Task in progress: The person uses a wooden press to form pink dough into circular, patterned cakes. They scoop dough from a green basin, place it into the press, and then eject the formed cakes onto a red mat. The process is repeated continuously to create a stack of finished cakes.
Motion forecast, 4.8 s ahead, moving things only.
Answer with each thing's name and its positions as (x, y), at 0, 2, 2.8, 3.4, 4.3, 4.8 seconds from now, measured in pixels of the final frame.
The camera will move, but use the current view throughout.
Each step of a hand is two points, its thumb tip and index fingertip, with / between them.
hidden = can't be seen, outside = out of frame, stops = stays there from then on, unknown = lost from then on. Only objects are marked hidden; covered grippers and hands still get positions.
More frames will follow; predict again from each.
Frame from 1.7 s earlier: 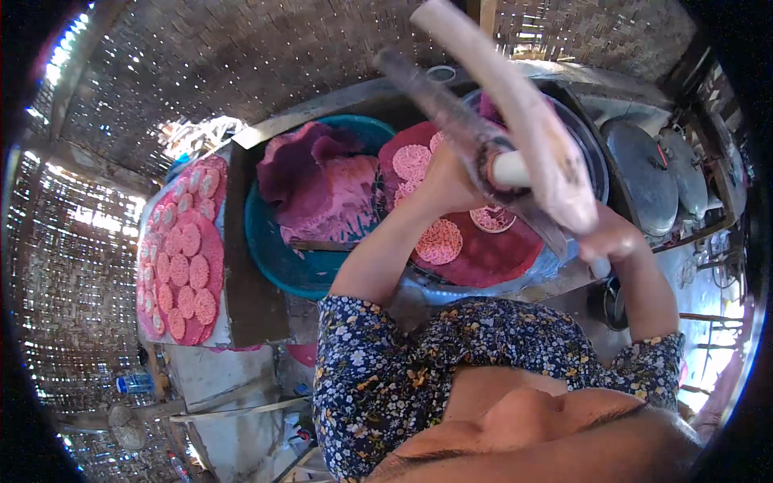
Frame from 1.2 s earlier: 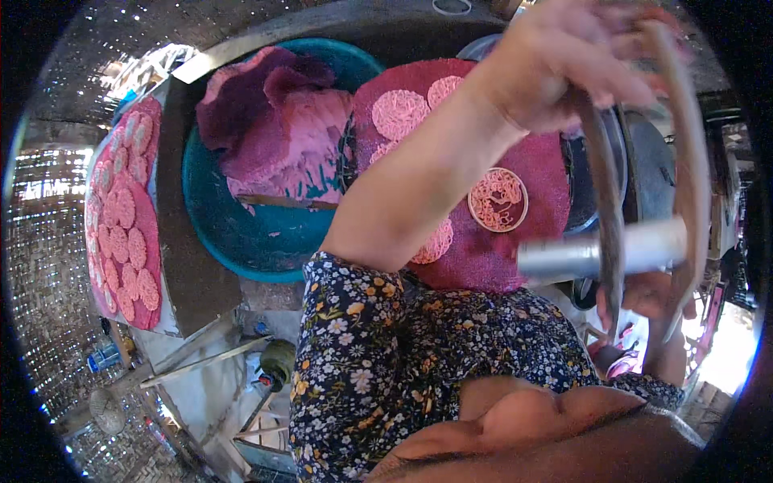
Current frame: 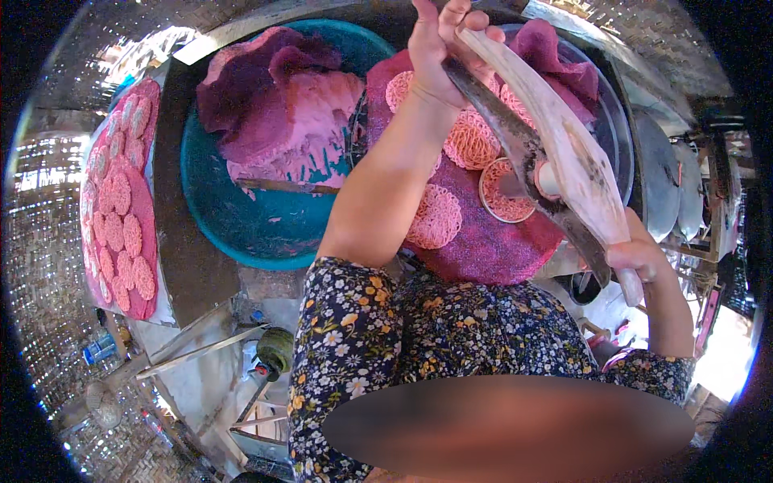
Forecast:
light wooden press handle with white plunger: (574, 163) (181, 346) (287, 256) (678, 171) (594, 109) (593, 135)
dark wooden press handle with metal cylinder: (531, 175) (234, 297) (489, 229) (625, 187) (571, 126) (569, 151)
white plastic ring mold: (508, 190) (513, 178) (562, 158) stops
left hand: (407, 6)/(463, 1) (236, 291)/(245, 255) (364, 169)/(334, 135) (630, 11)/(640, 4) outside/(511, 4) (478, 0)/(517, 28)
right hand: (616, 259)/(572, 210) (553, 172)/(558, 174) (580, 200)/(573, 163) (692, 219)/(616, 213) (626, 151)/(606, 164) (620, 181)/(603, 192)

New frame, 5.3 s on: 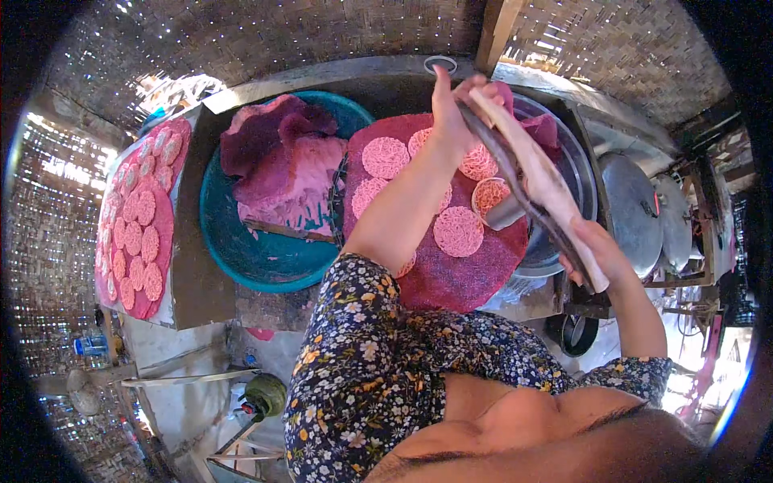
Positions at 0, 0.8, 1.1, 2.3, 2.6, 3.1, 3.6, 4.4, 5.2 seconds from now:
light wooden press handle with white plunger: (540, 179) (211, 334) (191, 358) (195, 362) (235, 323) (455, 243) (473, 236) (473, 226) (500, 199)
dark wooden press handle with metal cylinder: (519, 203) (249, 337) (225, 359) (223, 360) (292, 330) (426, 263) (460, 262) (448, 245) (467, 211)
white plastic ring mold: (494, 200) (487, 197) (489, 195) (438, 261) (441, 271) stops
left hand: (435, 62)/(484, 75) (252, 302)/(236, 285) (222, 336)/(207, 322) (214, 343)/(209, 325) (248, 284)/(232, 262) (322, 120)/(382, 106) (349, 139)/(389, 132) (368, 129)/(416, 127) (447, 240)/(440, 231)
right hand: (576, 218)/(563, 242) (512, 186)/(520, 191) (515, 186)/(520, 189) (467, 257)/(474, 257) (459, 274)/(466, 261) (509, 267)/(478, 295) (526, 256)/(520, 287) (518, 267)/(518, 278) (531, 256)/(519, 261)

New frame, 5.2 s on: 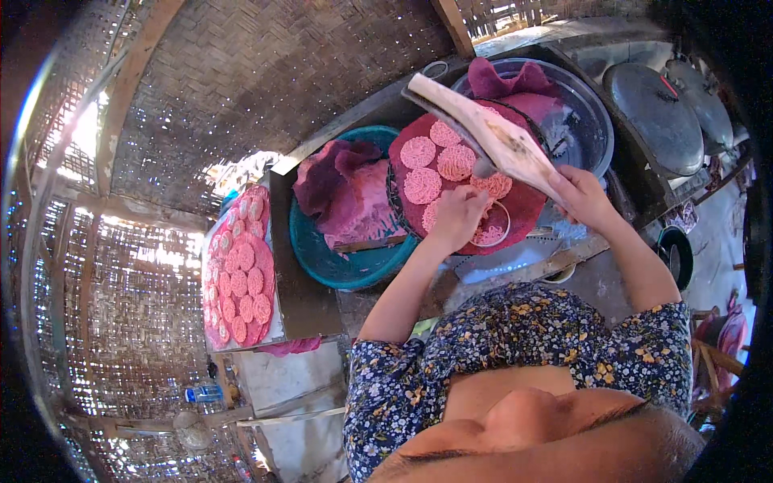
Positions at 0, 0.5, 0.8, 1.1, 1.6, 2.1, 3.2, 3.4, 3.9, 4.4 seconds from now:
light wooden press handle with white plunger: (504, 141) (448, 48) (185, 268) (305, 269) (205, 304) (291, 344) stops
dark wooden press handle with metal cylinder: (483, 163) (418, 62) (433, 282) (307, 275) (200, 369) (241, 375) (242, 370) stops
flat wooden spatula: (368, 244) (368, 244) (368, 244) (368, 244) (368, 244) (386, 240) (427, 137) (432, 137) (424, 146) (418, 155)
left hand: (485, 197)/(482, 195) (442, 72)/(407, 73) (378, 153)/(347, 139) (308, 282)/(288, 270) (211, 368)/(197, 353) (263, 375)/(243, 362) (271, 368)/(245, 356) (270, 368)/(246, 357) (265, 366)/(248, 353) (268, 363)/(252, 345)
right hand: (551, 174)/(551, 187) (436, 50)/(438, 4) (265, 232)/(206, 192) (266, 220)/(212, 152) (215, 266)/(216, 251) (383, 237)/(401, 238) (420, 177)/(424, 173) (430, 179)/(434, 175) (423, 196)/(425, 191) (409, 206)/(411, 203)

